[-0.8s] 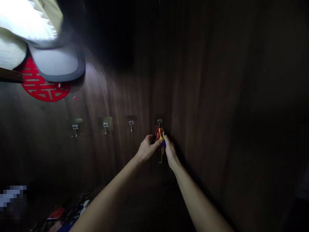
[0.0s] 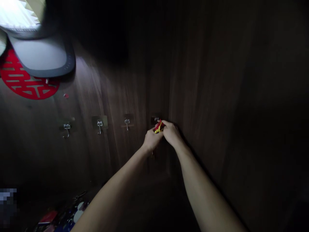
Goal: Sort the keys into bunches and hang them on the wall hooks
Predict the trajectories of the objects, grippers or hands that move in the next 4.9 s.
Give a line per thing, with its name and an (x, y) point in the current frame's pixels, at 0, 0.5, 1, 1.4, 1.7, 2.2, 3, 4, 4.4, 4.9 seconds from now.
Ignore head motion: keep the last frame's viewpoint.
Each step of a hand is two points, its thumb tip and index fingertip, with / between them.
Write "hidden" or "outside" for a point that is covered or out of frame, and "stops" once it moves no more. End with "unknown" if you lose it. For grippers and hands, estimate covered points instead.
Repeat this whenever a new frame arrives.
key bunch with grey remote and round white tags: (78, 229) (78, 229) (78, 229) (78, 229) (78, 229) (78, 229) (78, 229) outside (88, 226) (90, 223)
key bunch with red and yellow cord: (159, 128) (125, 189) (109, 225) (109, 225) (109, 225) (109, 225) (109, 225) (89, 215) (97, 218) outside
black car key fob: hidden hidden (104, 189) (104, 189) (104, 189) (104, 189) (104, 189) (104, 189) (100, 190) (91, 192)
left hand: (164, 132)/(162, 132) (125, 201)/(126, 185) outside/(76, 218) outside outside outside outside (33, 226)/outside outside (26, 219)/(39, 210)
right hand: (165, 128)/(156, 122) (157, 151)/(151, 139) (125, 211)/(116, 204) (100, 229)/(92, 221) (85, 222)/(86, 221) (84, 189)/(74, 220) (92, 189)/(80, 223) (65, 229)/(63, 231) (94, 207)/(96, 214) (96, 202)/(97, 206)

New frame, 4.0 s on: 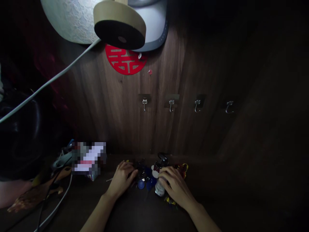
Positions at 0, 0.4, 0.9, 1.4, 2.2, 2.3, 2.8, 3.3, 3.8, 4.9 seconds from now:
key bunch with grey remote and round white tags: (159, 182) (169, 180) (179, 179) (183, 176) stops
key bunch with red and yellow cord: (181, 174) (193, 177) (202, 180) stops
small keys with yellow tag: hidden (129, 164) (129, 166) (129, 167) (148, 172) (149, 172) (153, 172) (152, 175) (153, 175) (201, 117)
key bunch with blue fobs: (145, 181) (152, 183) (153, 185) (154, 186) (159, 189) stops
black car key fob: (163, 158) (166, 158) (172, 158) stops
left hand: (137, 170)/(137, 176) (149, 187)/(145, 200) (130, 165)/(133, 162) (128, 169)/(130, 163) (148, 173)/(144, 167) (149, 173)/(146, 170) (148, 179)/(152, 176) (155, 180)/(156, 174) (155, 180)/(160, 178) (144, 172)/(147, 173)
right hand: (160, 178)/(157, 179) (171, 169)/(172, 175) (177, 166)/(175, 169) (162, 178)/(157, 178) (155, 179)/(152, 169) (154, 180)/(152, 169) (159, 174)/(158, 175) (157, 173)/(156, 176) (156, 172)/(154, 174) (203, 108)/(203, 110)

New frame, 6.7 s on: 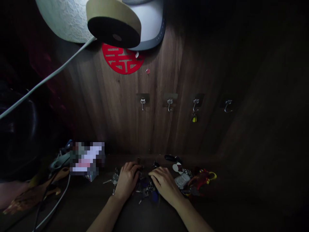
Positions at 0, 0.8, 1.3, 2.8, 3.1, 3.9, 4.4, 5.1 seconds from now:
small brass keys on a ring: hidden hidden (143, 172) (145, 174) (145, 172) (151, 173) (154, 168) (153, 173)
left hand: (137, 171)/(142, 168) (134, 161)/(136, 161) (141, 165)/(143, 166) (144, 169)/(144, 174) (143, 166)/(144, 171) (146, 169)/(146, 168) (148, 173)/(147, 169) (145, 166)/(144, 171)
right hand: (153, 176)/(148, 177) (158, 169)/(153, 167) (149, 176)/(144, 173) (155, 169)/(151, 169) (153, 172)/(149, 170) (153, 167)/(153, 171) (156, 163)/(156, 167) (154, 165)/(155, 169)

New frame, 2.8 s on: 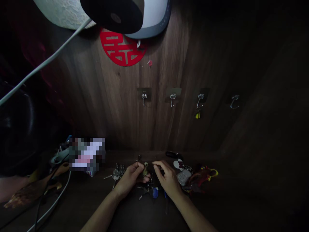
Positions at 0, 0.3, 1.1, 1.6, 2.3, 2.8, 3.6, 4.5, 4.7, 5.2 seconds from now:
small brass keys on a ring: (146, 171) (146, 169) (152, 170) (155, 165) (154, 170) (172, 156) (206, 111) (200, 114) stops
left hand: (145, 165)/(145, 171) (144, 163)/(145, 168) (147, 166)/(147, 165) (148, 170)/(148, 166) (145, 163)/(145, 167) (144, 164)/(143, 167) (144, 165)/(145, 168) (143, 166)/(145, 168) (142, 165)/(144, 165) (137, 161)/(139, 159)
right hand: (156, 166)/(152, 165) (154, 169)/(150, 167) (154, 164)/(154, 168) (157, 160)/(157, 164) (156, 162)/(157, 166) (174, 148)/(173, 151) (207, 101)/(206, 105) (197, 121)/(195, 123) (190, 130)/(187, 132) (163, 155)/(161, 156)

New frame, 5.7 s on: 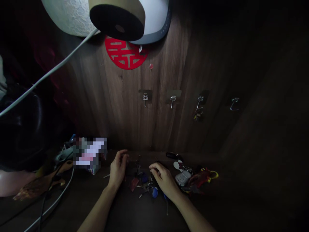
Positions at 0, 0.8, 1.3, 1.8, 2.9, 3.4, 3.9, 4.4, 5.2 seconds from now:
small brass keys on a ring: hidden hidden (137, 167) (142, 166) (148, 164) (148, 166) (147, 165) (147, 166) (152, 169)
left hand: (127, 155)/(127, 152) (131, 161)/(131, 163) (137, 159)/(137, 162) (142, 161)/(141, 164) (146, 168)/(144, 162) (146, 165)/(146, 167) (146, 168)/(145, 165) (148, 167)/(149, 170) (149, 170)/(150, 163)
right hand: (153, 169)/(149, 169) (152, 172)/(148, 173) (152, 169)/(148, 169) (145, 177)/(145, 173) (155, 168)/(151, 169) (158, 165)/(155, 167) (156, 167)/(152, 165) (153, 170)/(149, 166) (155, 162)/(155, 167)

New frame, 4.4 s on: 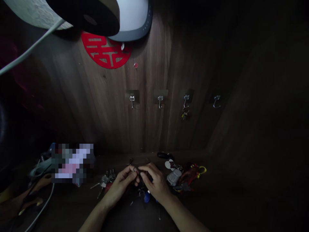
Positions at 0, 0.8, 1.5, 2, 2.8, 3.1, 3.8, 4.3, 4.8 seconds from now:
small brass keys on a ring: (137, 171) (142, 173) (142, 175) (141, 173) hidden hidden hidden (198, 115) (194, 104)
left hand: (137, 172)/(138, 175) (138, 175)/(140, 167) (134, 168)/(138, 174) (133, 166)/(138, 170) (132, 166)/(134, 168) stops
right hand: (143, 174)/(138, 170) (144, 166)/(146, 170) (144, 166)/(144, 171) (142, 169)/(144, 173) (190, 133)/(190, 135) (192, 125)/(192, 127) (189, 125)/(188, 127) (199, 118)/(199, 119) (195, 106)/(195, 106)

